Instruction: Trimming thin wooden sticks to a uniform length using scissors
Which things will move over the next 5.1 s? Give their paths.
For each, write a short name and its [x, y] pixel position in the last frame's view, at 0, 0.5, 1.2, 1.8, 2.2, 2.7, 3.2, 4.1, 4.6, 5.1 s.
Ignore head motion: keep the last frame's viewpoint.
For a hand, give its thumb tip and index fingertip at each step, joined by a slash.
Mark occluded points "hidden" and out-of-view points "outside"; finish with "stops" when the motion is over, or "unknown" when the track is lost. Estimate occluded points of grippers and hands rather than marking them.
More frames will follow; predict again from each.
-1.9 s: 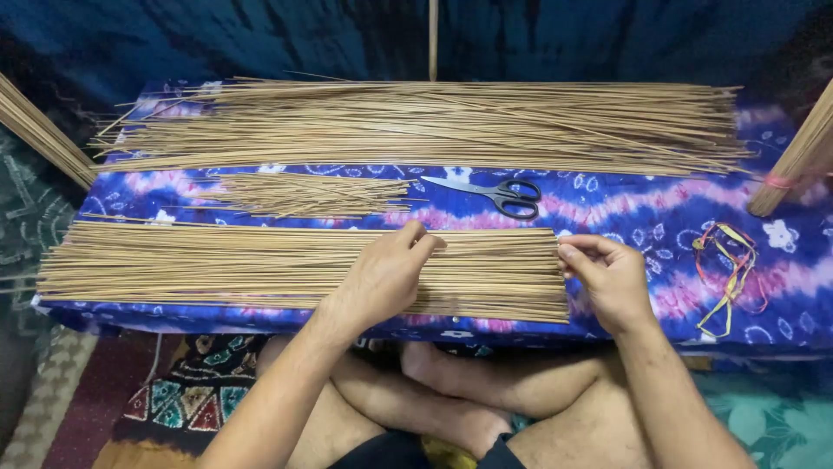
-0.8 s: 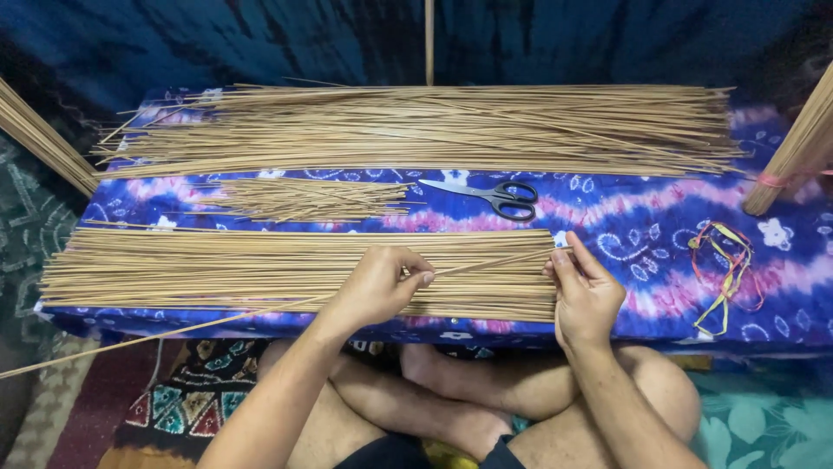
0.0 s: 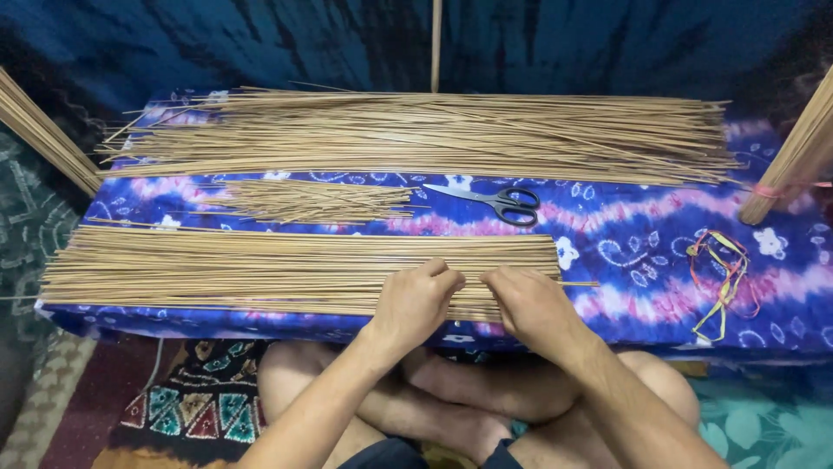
long thin wooden stick: [299, 289] [362, 272] [467, 288] [537, 303] [547, 315] [576, 328] [542, 343] [451, 342] [447, 340] [446, 335]
black-handled scissors: [495, 201] [495, 201] [495, 201] [495, 201] [495, 201] [495, 201] [495, 201] [492, 204] [496, 199] [477, 218]
left hand: [454, 282]/[454, 287] [439, 273]/[437, 285] [444, 285]/[439, 286] [437, 286]/[437, 277] [434, 282]/[433, 272] [399, 269]/[402, 260] [417, 254]/[427, 242] [389, 255]/[386, 244] [387, 252]/[386, 241] [398, 250]/[398, 241]
right hand: [493, 289]/[488, 292] [474, 292]/[473, 292] [485, 301]/[477, 298] [498, 305]/[488, 300] [485, 311]/[480, 303] [511, 308]/[498, 300] [490, 296]/[472, 295] [503, 217]/[503, 206] [524, 214]/[531, 202] [481, 252]/[522, 236]

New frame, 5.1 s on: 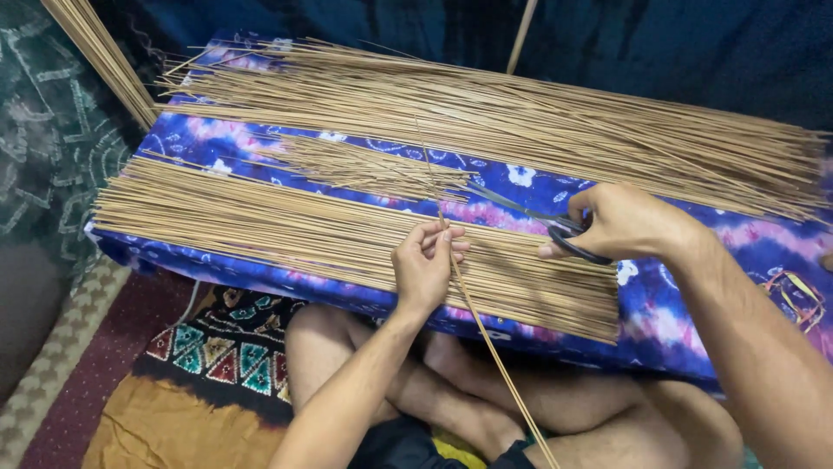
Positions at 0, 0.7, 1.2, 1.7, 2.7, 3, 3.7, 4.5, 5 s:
long thin wooden stick: [484, 334] [485, 337] [490, 341] [489, 343] [490, 345] [490, 345] [503, 352] [522, 342] [540, 334]
black-handled scissors: [544, 220] [516, 225] [491, 233] [491, 234] [500, 237] [503, 237] [517, 243] [532, 211] [529, 196]
left hand: [449, 238]/[450, 228] [444, 242]/[448, 230] [453, 246]/[458, 240] [456, 249]/[464, 239] [459, 251]/[465, 240] [460, 253]/[467, 242] [473, 264]/[479, 252] [482, 239]/[485, 230] [489, 229]/[488, 221]
right hand: [543, 256]/[588, 247] [510, 256]/[566, 246] [493, 275]/[542, 249] [495, 271]/[548, 255] [503, 268]/[551, 253] [507, 268]/[552, 251] [522, 275]/[563, 257] [546, 231]/[574, 221] [555, 200]/[555, 203]

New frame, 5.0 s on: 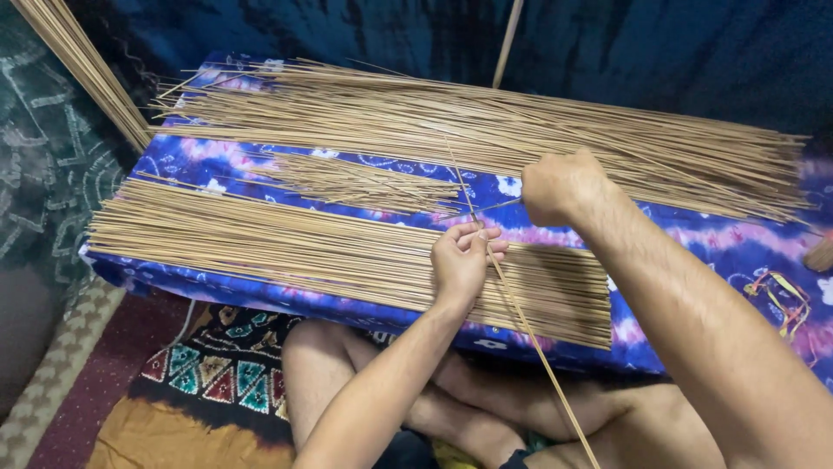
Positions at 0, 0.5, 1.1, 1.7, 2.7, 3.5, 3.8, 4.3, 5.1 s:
long thin wooden stick: [534, 337] [538, 363] [517, 370] [522, 372] [586, 321] [558, 294] [507, 275] [423, 257] [361, 222]
black-handled scissors: [518, 201] [545, 195] [540, 213] stops
left hand: [480, 235]/[479, 227] [476, 237]/[475, 226] [447, 244]/[447, 232] [441, 236]/[439, 223] [453, 246]/[449, 216] [471, 281]/[471, 277] [467, 269]/[465, 269] [470, 270]/[468, 266] [478, 251]/[478, 251]
right hand: [543, 204]/[543, 207] [542, 206]/[575, 200] [560, 239]/[567, 208] [508, 240]/[504, 232] [500, 282]/[498, 292] [530, 290]/[527, 292] [539, 282]/[534, 285] [544, 283]/[540, 281] [625, 276]/[617, 262]

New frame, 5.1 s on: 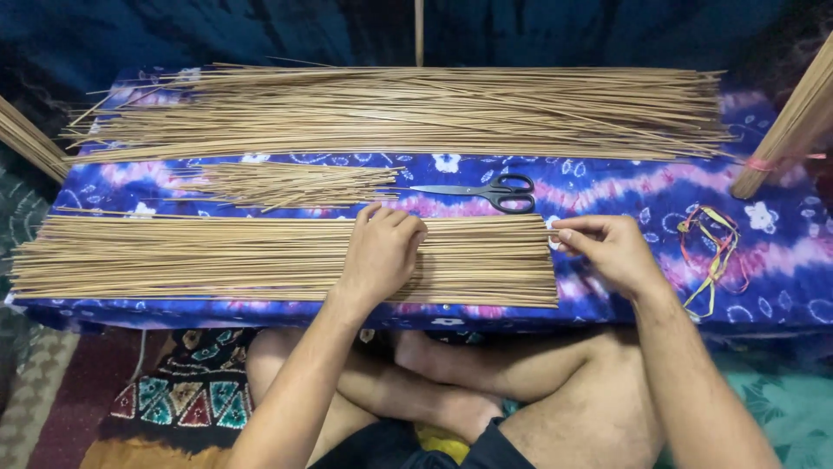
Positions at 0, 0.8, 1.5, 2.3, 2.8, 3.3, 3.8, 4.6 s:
left hand: [420, 236]/[420, 236] [414, 243]/[411, 243] [411, 248]/[409, 224] [426, 271]/[409, 226] stops
right hand: [566, 236]/[557, 224] [550, 242]/[551, 231] [550, 256]/[564, 224] [514, 285]/[554, 230] [522, 303]/[563, 247] [523, 303]/[566, 248] [516, 317]/[559, 254] [518, 330]/[567, 266]

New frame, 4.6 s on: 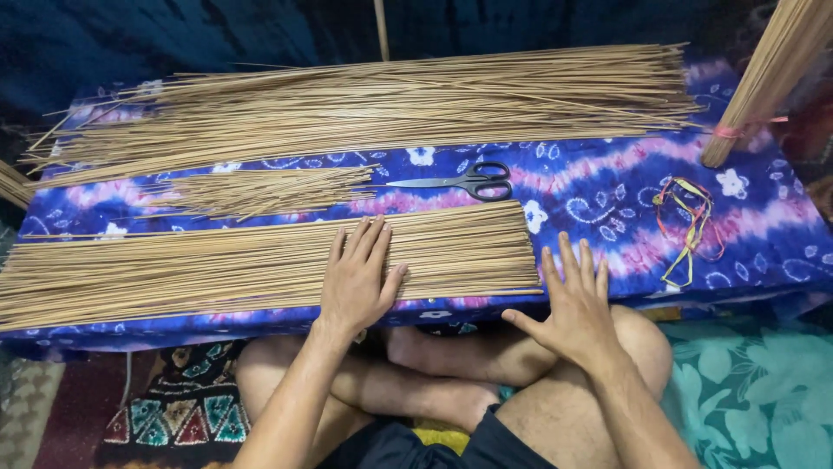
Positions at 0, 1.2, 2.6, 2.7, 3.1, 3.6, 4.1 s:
right hand: [505, 319]/[547, 252] [498, 330]/[538, 261] [537, 291]/[542, 286] [539, 290]/[544, 286] [533, 288]/[536, 283] [531, 285]/[537, 282] [541, 297]/[549, 294]

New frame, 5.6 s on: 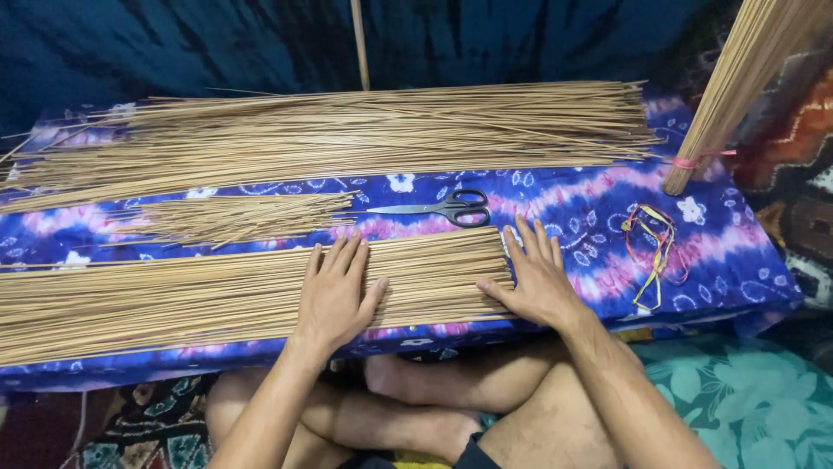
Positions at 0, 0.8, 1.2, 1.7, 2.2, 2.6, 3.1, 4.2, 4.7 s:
left hand: [387, 281]/[365, 244] [388, 276]/[366, 240] [389, 275]/[368, 240] [389, 274]/[368, 241] [389, 274]/[366, 240] [389, 273]/[366, 238] [390, 272]/[367, 237] [391, 273]/[368, 238] [353, 218]/[340, 197]
right hand: [479, 284]/[507, 233] [479, 295]/[508, 240] [477, 287]/[507, 237] [481, 269]/[506, 227] [483, 282]/[512, 234] [487, 308]/[514, 252] [488, 315]/[514, 261] [498, 282]/[518, 241] [426, 198]/[425, 189]

